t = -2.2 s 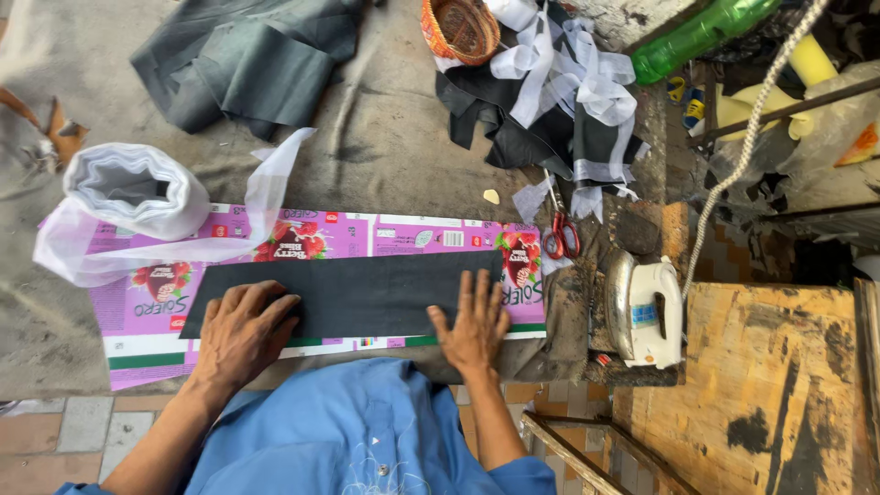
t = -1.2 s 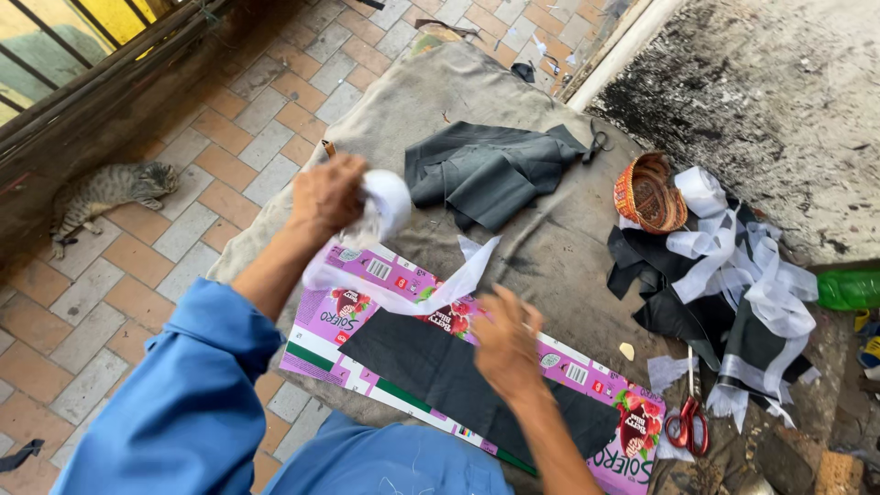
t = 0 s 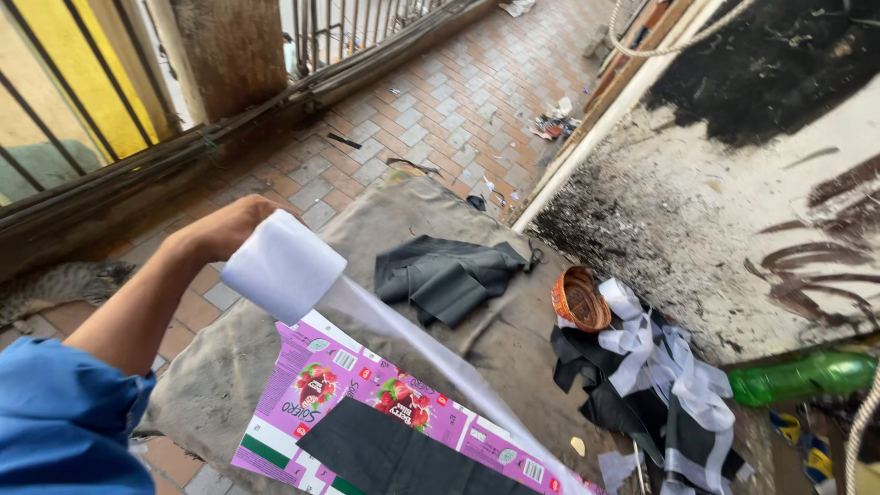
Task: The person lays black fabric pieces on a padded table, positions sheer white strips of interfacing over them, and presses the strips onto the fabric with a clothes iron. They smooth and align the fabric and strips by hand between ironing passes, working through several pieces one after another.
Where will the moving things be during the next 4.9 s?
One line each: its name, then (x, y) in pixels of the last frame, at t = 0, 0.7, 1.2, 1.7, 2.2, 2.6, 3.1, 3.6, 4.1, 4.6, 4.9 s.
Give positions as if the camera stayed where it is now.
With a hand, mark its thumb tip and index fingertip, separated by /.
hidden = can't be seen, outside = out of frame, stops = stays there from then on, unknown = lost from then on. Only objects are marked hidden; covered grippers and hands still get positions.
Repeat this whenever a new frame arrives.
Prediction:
white interfacing roll: (283, 267) (333, 270) stops
sheer white interfacing strip: (461, 378) (460, 413) outside (387, 445) (334, 369) (402, 450) outside (441, 494) (378, 480) (406, 485) (395, 484)
left hand: (298, 257)/(310, 242) (322, 255)/(337, 238) (531, 418)/(572, 358) (291, 379)/(298, 344) (262, 406)/(280, 354) (334, 412)/(365, 370) (410, 458)/(411, 452) (377, 429)/(364, 419) (251, 443)/(233, 409) (366, 425)/(370, 424) (335, 416)/(364, 416)

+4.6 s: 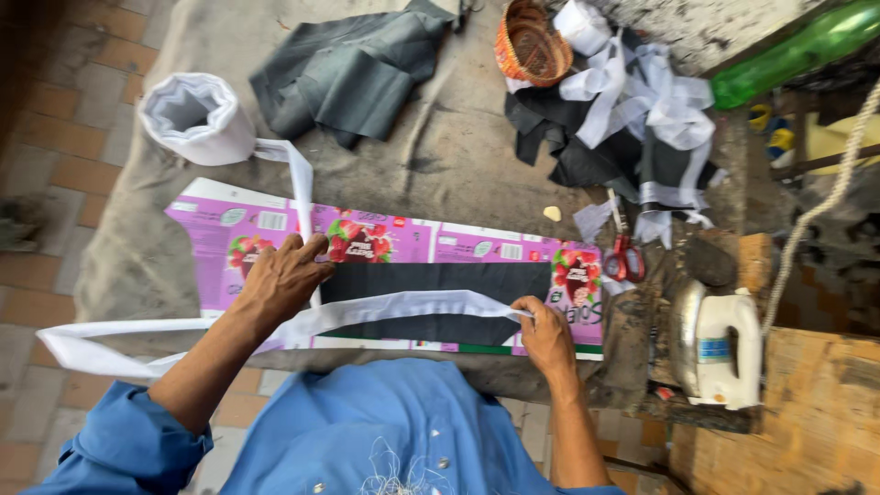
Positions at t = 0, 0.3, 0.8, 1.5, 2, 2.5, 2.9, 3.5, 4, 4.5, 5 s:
sheer white interfacing strip: (399, 304) (389, 306) (380, 302) (423, 335) (459, 323) (498, 358) (492, 373) (492, 350) (489, 349) (410, 290) (415, 283)
left hand: (328, 275)/(333, 272) (293, 278)/(325, 266) (178, 251)/(180, 215) (302, 327)/(297, 310) (430, 319)/(423, 314) (532, 367)/(530, 362) (487, 379)/(518, 355) (460, 360)/(469, 355) (402, 380)/(410, 369) (339, 280)/(318, 291) (344, 267)/(317, 272)
right hand: (522, 310)/(519, 301) (519, 312)/(518, 306) (522, 310)/(522, 304) (571, 358)/(561, 349) (555, 339)/(569, 342) (612, 388)/(613, 364) (549, 390)/(521, 353) (595, 373)/(601, 353) (642, 336)/(667, 322) (550, 281)/(560, 267) (540, 270)/(561, 248)

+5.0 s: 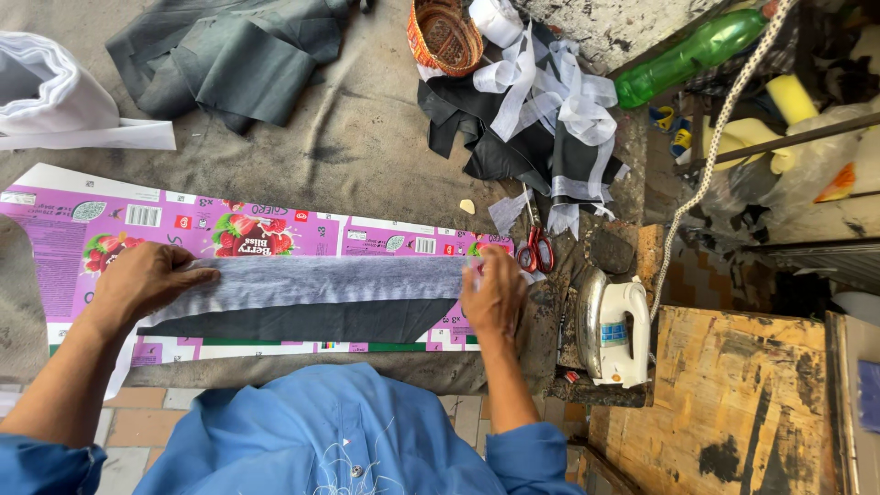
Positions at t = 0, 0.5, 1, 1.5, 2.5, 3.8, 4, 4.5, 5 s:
sheer white interfacing strip: (323, 281) (326, 280) (328, 282) (316, 281) (289, 283) (235, 283) (230, 280) (303, 285) (303, 285)
white clothes iron: (613, 330) (618, 331) (606, 316) (412, 272) (410, 271) (293, 277) stops
left hand: (237, 267)/(208, 272) (240, 267)/(194, 283) (238, 265)/(206, 272) (238, 268)/(212, 263) (153, 274)/(125, 273) (146, 268)/(126, 266) (124, 265)/(110, 258) (179, 294)/(160, 244) (128, 304)/(110, 252)
right hand: (455, 263)/(476, 241) (583, 291)/(610, 276) (585, 306)/(626, 303) (404, 295)/(429, 267) (404, 295)/(423, 269) (296, 306)/(315, 274) (296, 307)/(316, 276) (299, 306)/(322, 275) (310, 294)/(332, 260)

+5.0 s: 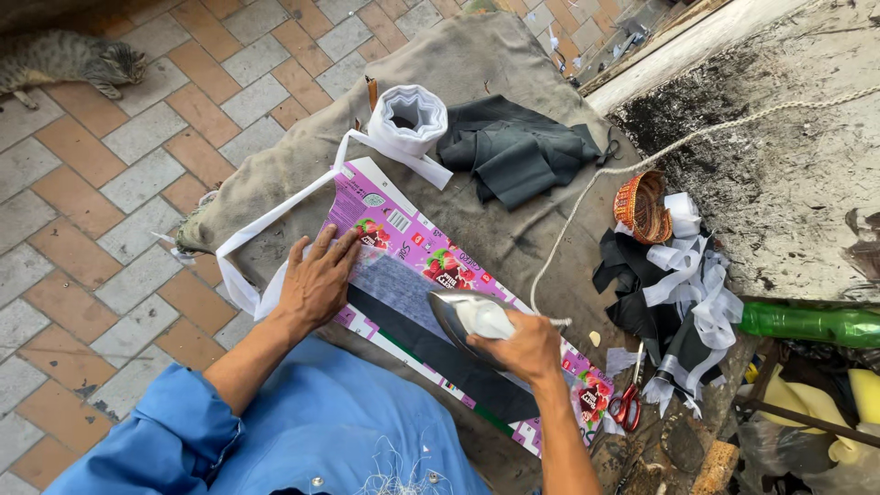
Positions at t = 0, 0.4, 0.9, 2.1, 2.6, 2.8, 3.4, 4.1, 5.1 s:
white clothes iron: (481, 325) (396, 278) (402, 285) (437, 287) (447, 321) (446, 322) (450, 324) (427, 318) (426, 310)
left hand: (349, 271)/(365, 232) (327, 258)/(323, 234) (347, 193)/(357, 213) (357, 286)/(344, 285) (396, 288)/(406, 245) (394, 289)/(404, 246) (382, 248)/(395, 227) (358, 259)/(367, 246) (369, 281)/(356, 279)
right hand: (468, 340)/(490, 322) (386, 301)/(411, 281) (388, 306)/(401, 290) (423, 312)/(442, 291) (428, 337)/(453, 327) (428, 337)/(453, 330) (426, 339)/(454, 327) (387, 278)/(400, 283) (405, 326)/(433, 309)

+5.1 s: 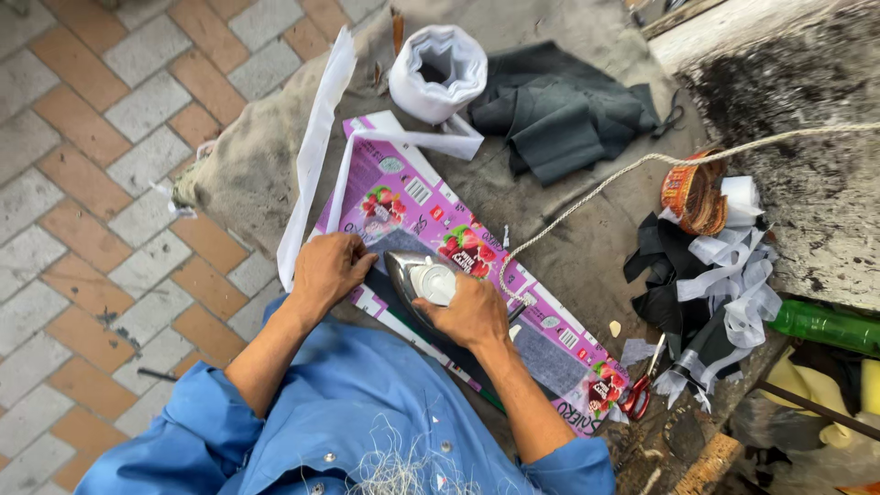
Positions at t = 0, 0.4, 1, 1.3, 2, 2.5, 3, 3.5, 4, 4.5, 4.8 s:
white clothes iron: (440, 289) (485, 314) (487, 318) (511, 337) (544, 365) (552, 369) (569, 384) (578, 399) (581, 422) (614, 483) outside
left hand: (381, 255)/(367, 251) (399, 258)/(402, 238) (428, 281)/(441, 229) (448, 303)/(464, 253) (460, 316)/(473, 263) (463, 319)/(477, 266) (470, 317)/(484, 265) (471, 315)/(481, 264) (475, 317)/(487, 265) (469, 313)/(494, 266) (460, 298)/(472, 262)
right hand: (416, 305)/(448, 286) (456, 325)/(475, 299) (461, 332)/(486, 318) (478, 346)/(503, 333) (510, 370)/(532, 359) (522, 375)/(544, 367) (540, 385)/(561, 372) (553, 398)/(573, 398) (557, 413)/(572, 414) (599, 451)/(609, 451) (645, 477)/outside

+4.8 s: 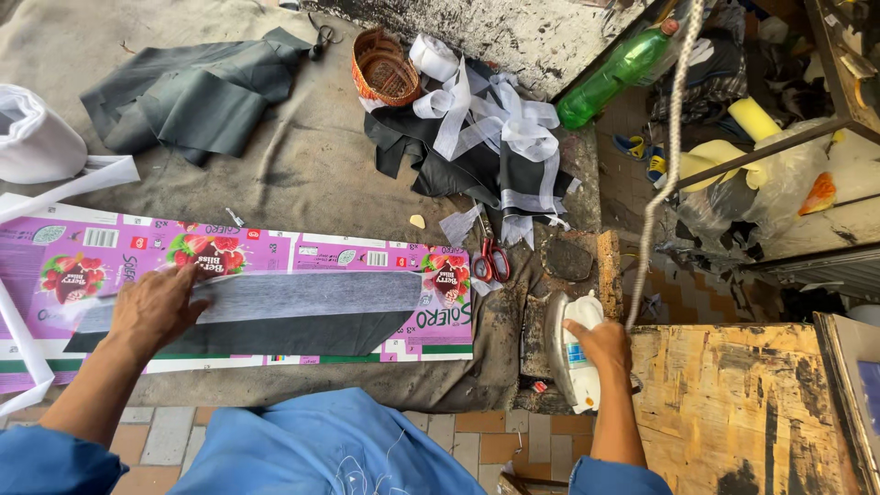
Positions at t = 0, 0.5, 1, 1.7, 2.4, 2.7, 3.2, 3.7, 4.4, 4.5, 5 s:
sheer white interfacing strip: (268, 296) (268, 296) (268, 296) (268, 296) (338, 339) (348, 214) (300, 209) stops
long black fabric piece: (254, 320) (254, 320) (254, 320) (254, 320) (333, 348) (337, 201) (302, 180) stops
white clothes iron: (577, 351) (468, 333) (456, 313) (576, 327) (582, 332) stops
folded dark gray fabric piece: (209, 117) (209, 117) (209, 117) (209, 117) (209, 117) (209, 117) (209, 117) (209, 117) (219, 94) (217, 94) (260, 0)
left hand: (226, 296)/(217, 260) (283, 287)/(275, 244) (291, 286)/(273, 240) (226, 293)/(215, 270) (208, 334)/(214, 316) (187, 196)/(216, 178) (286, 216)/(278, 164) (217, 159)/(219, 145) (200, 60)/(194, 60) (191, 55)/(191, 53) outside
right hand: (560, 320)/(588, 343) (451, 332)/(475, 317) (440, 300)/(460, 297) (557, 313)/(595, 292) (468, 344)/(471, 333) (504, 233)/(486, 215) (301, 235)/(318, 194) (387, 257)/(411, 230) (375, 278)/(393, 243) (376, 272)/(392, 240) (310, 209)/(366, 158)

